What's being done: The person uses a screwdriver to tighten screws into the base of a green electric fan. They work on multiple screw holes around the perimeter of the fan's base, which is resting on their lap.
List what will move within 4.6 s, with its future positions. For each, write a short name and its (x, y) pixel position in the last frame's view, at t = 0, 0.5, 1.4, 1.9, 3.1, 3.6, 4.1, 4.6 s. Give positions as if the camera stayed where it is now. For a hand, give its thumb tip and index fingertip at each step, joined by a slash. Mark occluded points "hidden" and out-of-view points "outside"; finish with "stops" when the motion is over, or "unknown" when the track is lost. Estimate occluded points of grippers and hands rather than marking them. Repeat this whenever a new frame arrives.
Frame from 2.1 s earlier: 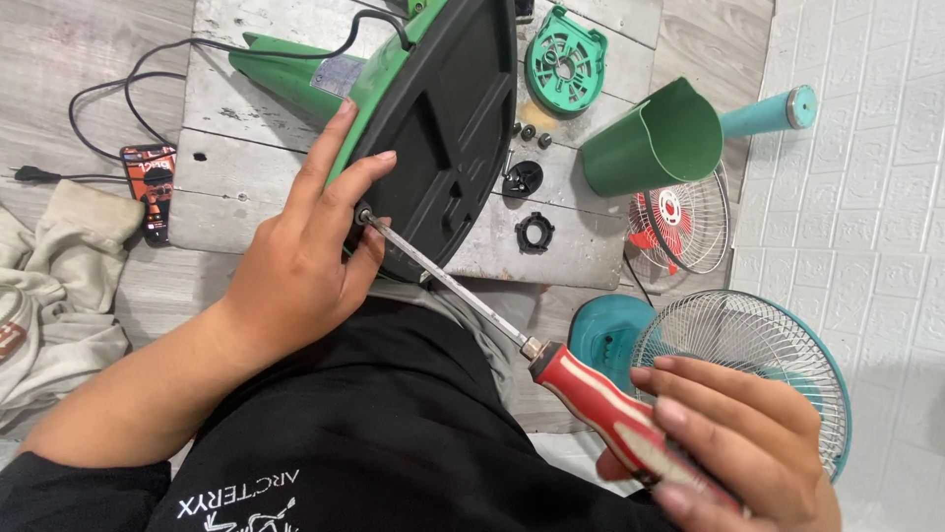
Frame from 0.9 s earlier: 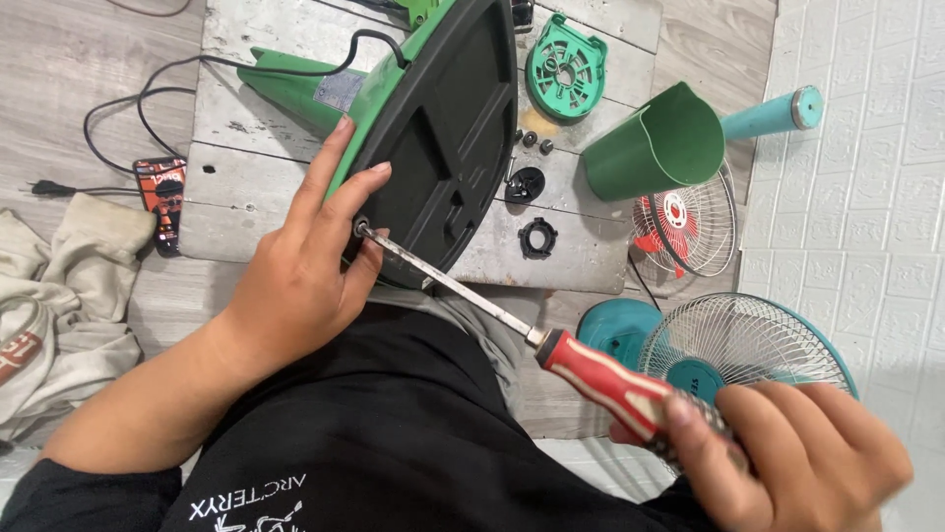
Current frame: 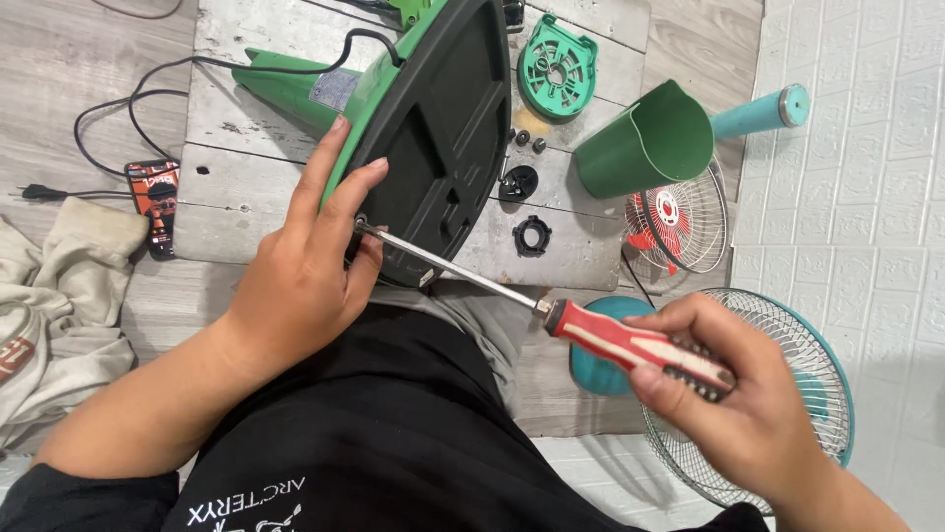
screwdriver with stars-and-stripes handle: (555, 316) (548, 332) (555, 327) (553, 335) (547, 344) (563, 334) (570, 305) (557, 337)
green fan base with black underside: (416, 130) (417, 132) (428, 133) (428, 137) (432, 132) (441, 133) stops
black rubber foot with screw: (360, 223) (363, 223) (370, 225) (371, 228) (374, 226) (387, 225) stops
left hand: (360, 236)/(380, 168) (368, 234)/(381, 170) (370, 231)/(398, 181) (373, 234)/(396, 181) (376, 230)/(398, 179) (386, 234)/(407, 183) (378, 240)/(402, 183) (378, 234)/(403, 184)
right hand: (633, 376)/(633, 343) (592, 364)/(601, 373) (641, 351)/(677, 372) (607, 379)/(592, 370) (603, 392)/(610, 393) (587, 400)/(631, 448) (637, 338)/(653, 330) (656, 429)/(658, 443)

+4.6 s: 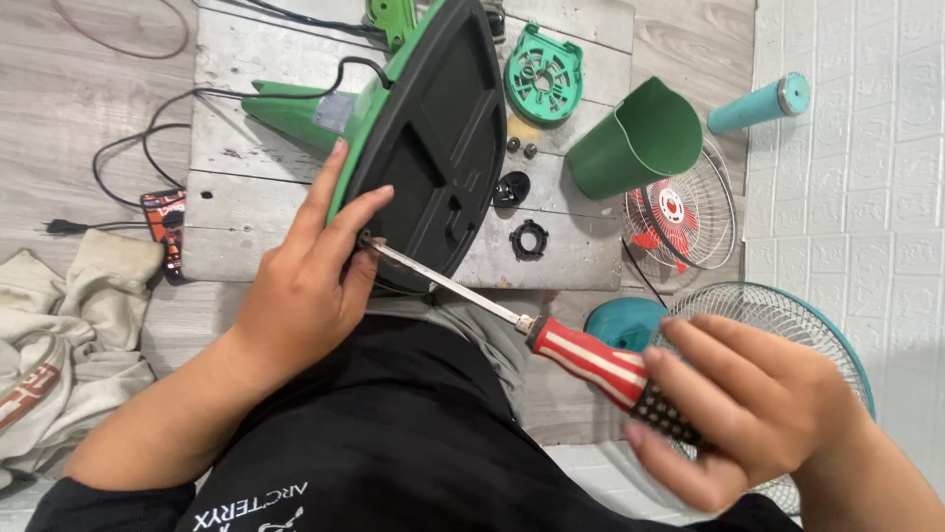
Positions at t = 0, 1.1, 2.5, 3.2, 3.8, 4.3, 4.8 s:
screwdriver with stars-and-stripes handle: (537, 332) (547, 298) (539, 329) (536, 340) (541, 338) (529, 359) (560, 304)
right hand: (640, 418)/(638, 430) (638, 343)/(683, 289) (621, 417)/(666, 423) (600, 427)/(664, 413) (603, 418)/(657, 373) (607, 428)/(605, 430) (672, 343)/(670, 311)

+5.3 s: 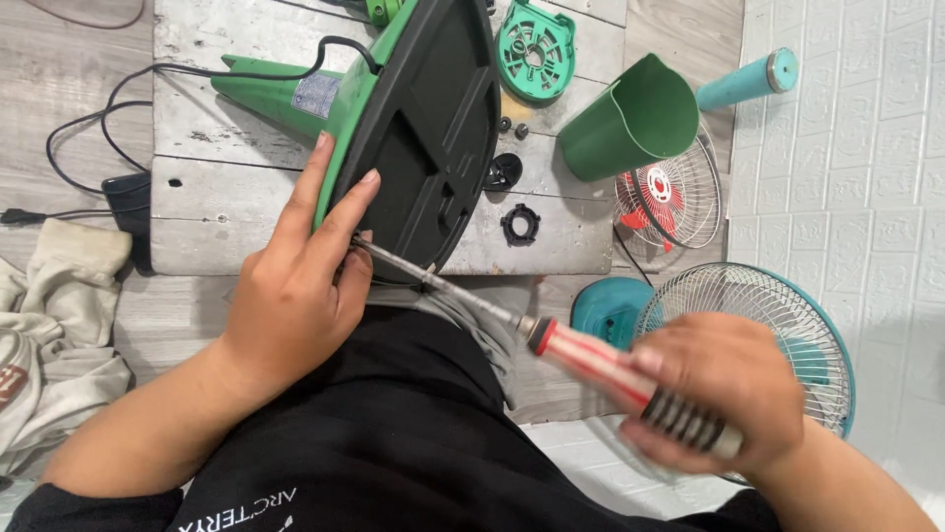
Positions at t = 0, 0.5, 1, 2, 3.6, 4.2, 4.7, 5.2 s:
screwdriver with stars-and-stripes handle: (540, 334) (530, 365) (517, 380) (520, 362) (598, 216) (579, 219) (604, 234) (610, 261)
green fan base with black underside: (403, 133) (405, 133) (401, 135) (409, 136) (384, 129) stops
black rubber foot with screw: (354, 239) (361, 237) (355, 243) hidden hidden hidden hidden (305, 203)
black rubber foot with screw: (521, 132) (521, 132) (521, 132) (521, 132) (521, 132) (521, 132) (536, 130) (537, 158)
right hand: (624, 428)/(633, 357) (607, 493)/(669, 423) (600, 461)/(585, 463) (591, 468)/(617, 388) (623, 262)/(630, 247) (606, 262)/(611, 248) (643, 281)/(641, 265) (655, 301)/(652, 280)

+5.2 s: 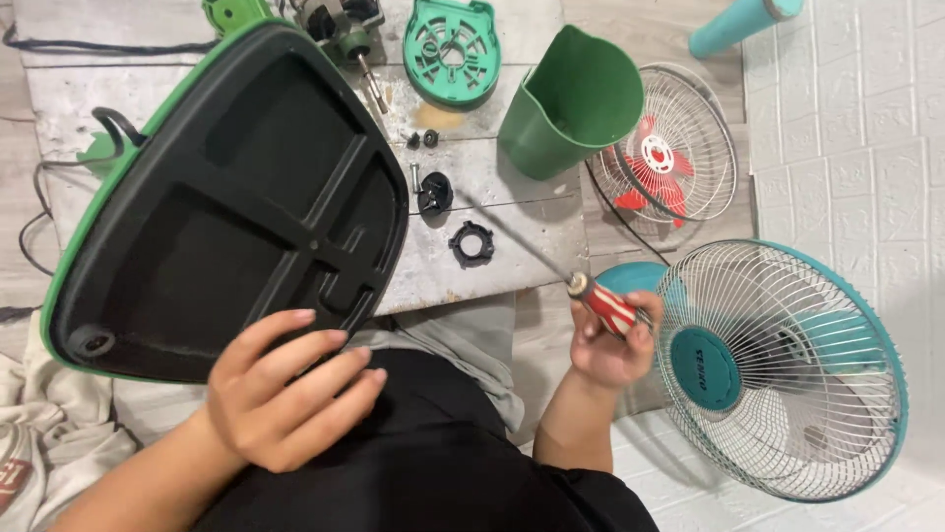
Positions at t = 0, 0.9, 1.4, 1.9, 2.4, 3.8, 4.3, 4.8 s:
screwdriver with stars-and-stripes handle: (576, 282) (561, 266) (561, 267) (564, 269) (569, 272) (543, 368) (549, 377) (549, 383)
black rubber foot with screw: (477, 176) (483, 240) (473, 259) (462, 282) (447, 311) (375, 348) (365, 370) (369, 367)
left hand: (370, 384)/(379, 375) (472, 270)/(482, 259) (473, 249)/(480, 242) (491, 243)/(497, 239) (450, 330)/(454, 294) (384, 372)/(372, 348) (363, 378)/(367, 356) (373, 383)/(371, 358)
right hand: (634, 323)/(627, 299) (613, 295)/(602, 275) (611, 295)/(599, 276) (611, 296)/(601, 277) (615, 296)/(601, 280) (625, 393)/(607, 372) (637, 393)/(617, 373) (635, 407)/(615, 382)

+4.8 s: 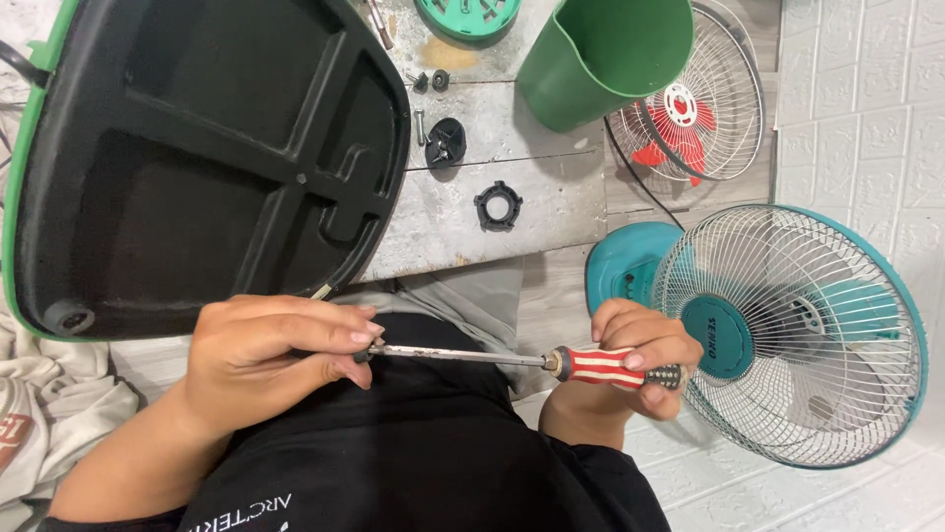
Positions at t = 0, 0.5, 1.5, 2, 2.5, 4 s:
screwdriver with stars-and-stripes handle: (555, 362) (540, 356) (533, 318) (571, 288) (555, 291) (445, 324)
green fan base with black underside: (211, 163) (211, 163) (211, 163) (211, 163) (215, 182) (266, 150)
black rubber foot with screw: (69, 318) (69, 318) (69, 318) (69, 318) (73, 405) hidden
black rubber foot with screw: (362, 352) (351, 330) (376, 287) (448, 204) (414, 215) (235, 275)
left hand: (366, 371)/(363, 345) (354, 340)/(351, 313) (378, 378)/(312, 215) (168, 59)/(30, 62) (119, 196)/(75, 27) (236, 287)/(124, 237)
right hand: (646, 390)/(626, 364) (602, 399)/(624, 380) (596, 343)/(603, 331) (629, 321)/(631, 316) (614, 324)/(618, 319) (513, 360)/(524, 352)

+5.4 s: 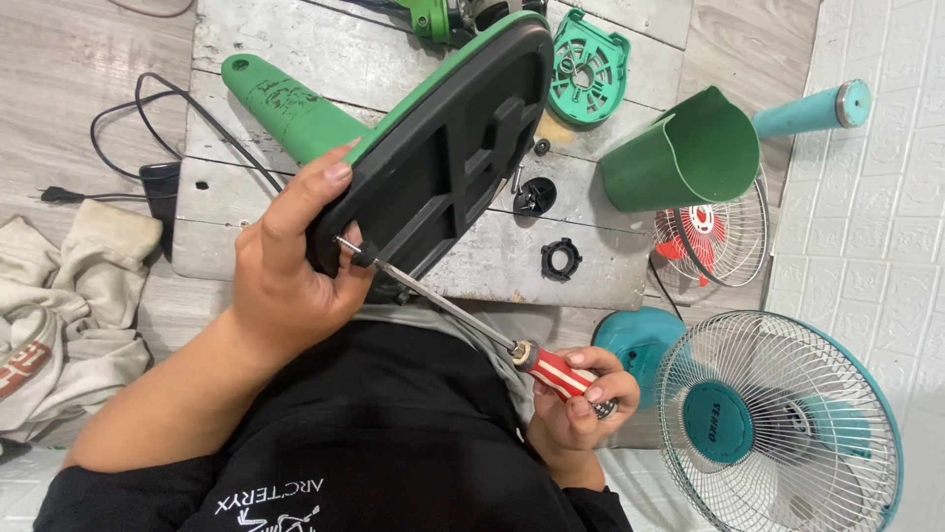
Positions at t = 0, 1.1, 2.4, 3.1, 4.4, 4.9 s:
screwdriver with stars-and-stripes handle: (521, 353) (531, 381) (542, 393) (554, 419) (547, 424) (544, 428)
black rubber foot with screw: (363, 254) (363, 272) (372, 265) (387, 260) (379, 262) (375, 259)
left hand: (356, 227)/(331, 173) (351, 230)/(338, 184) (386, 250)/(342, 185) (386, 274)/(339, 169) (385, 269)/(340, 171) (388, 253)/(337, 169)
right hand: (580, 403)/(591, 397) (591, 431)/(603, 433) (588, 462)/(658, 465) (645, 530)/(642, 473) (590, 531)/(647, 468) (588, 512)/(679, 515)

